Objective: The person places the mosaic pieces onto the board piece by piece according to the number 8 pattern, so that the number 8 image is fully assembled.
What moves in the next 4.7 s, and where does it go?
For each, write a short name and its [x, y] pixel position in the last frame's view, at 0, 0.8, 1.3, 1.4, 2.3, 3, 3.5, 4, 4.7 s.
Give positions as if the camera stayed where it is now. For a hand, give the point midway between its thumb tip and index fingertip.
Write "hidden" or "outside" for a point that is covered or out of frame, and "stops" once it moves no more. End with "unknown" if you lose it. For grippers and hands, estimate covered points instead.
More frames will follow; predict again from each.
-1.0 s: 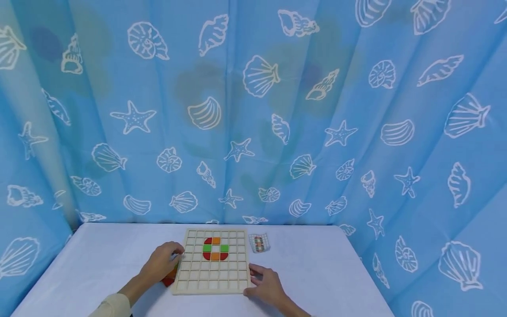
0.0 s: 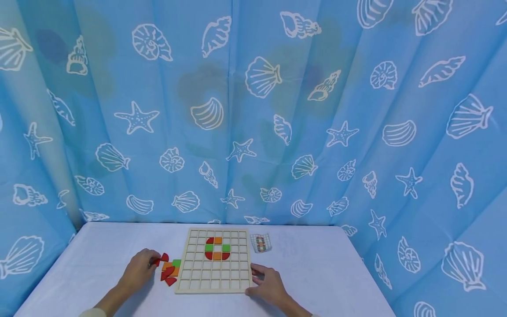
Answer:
red quarter-circle tile: [156, 262] [154, 257] [156, 255] [159, 251] [209, 245] [227, 239] stops
left hand: [167, 259] [166, 253] [167, 252] [170, 250] [218, 241] [233, 236] [235, 236] [236, 238] [224, 233]

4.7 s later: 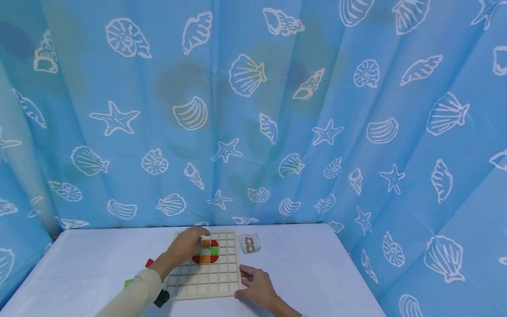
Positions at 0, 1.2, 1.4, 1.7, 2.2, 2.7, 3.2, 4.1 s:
orange square tile: hidden [147, 272] [147, 271] [146, 269] [153, 261] [193, 264] [205, 265] [205, 267]
left hand: [212, 235] [158, 270] [159, 269] [161, 268] [168, 258] [204, 260] [215, 262] [214, 264]

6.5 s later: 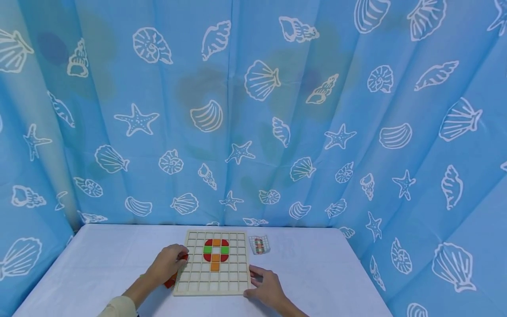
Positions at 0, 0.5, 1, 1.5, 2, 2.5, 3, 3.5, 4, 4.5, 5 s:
red quarter-circle tile: [184, 257] [201, 264] [206, 263] stops
green square tile: [175, 264] [175, 264] [175, 264] [175, 264] [175, 264] [175, 263] [171, 258] [180, 259] [200, 272] [204, 274] [206, 277]
left hand: [194, 254] [212, 261] [217, 261] [217, 261] [187, 260] [183, 258] [182, 257] [191, 256] [210, 268] stops

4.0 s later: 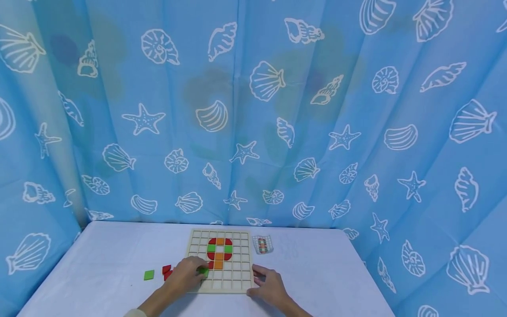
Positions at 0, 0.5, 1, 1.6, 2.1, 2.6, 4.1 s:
red quarter-circle tile: [166, 269] [166, 269] [166, 269] [165, 268] [165, 267] [163, 263] [197, 278]
left hand: [214, 267] [217, 266] [217, 269] [181, 264] [174, 264] [176, 261] [210, 275]

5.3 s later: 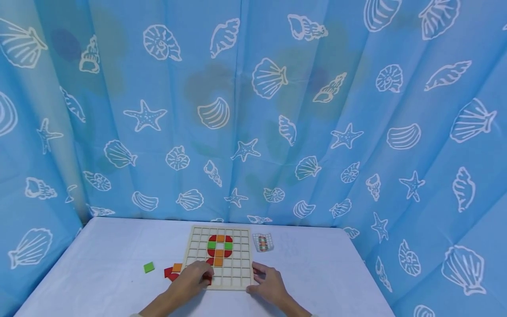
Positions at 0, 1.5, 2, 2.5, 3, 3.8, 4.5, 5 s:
orange square tile: [177, 268] [177, 267] [175, 266] [174, 263] [184, 261] [215, 275] [217, 278] [217, 280]
left hand: [219, 276] [181, 263] [185, 264] [188, 260] [196, 257] [227, 270] stops

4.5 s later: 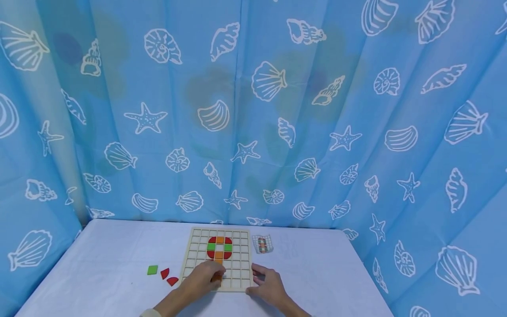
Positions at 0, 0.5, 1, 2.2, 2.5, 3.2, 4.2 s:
red quarter-circle tile: [165, 273] [165, 273] hidden [170, 269] [182, 267] [219, 281] [226, 281]
left hand: [230, 273] [228, 274] [195, 265] [181, 266] [192, 265] [228, 278] [237, 276]

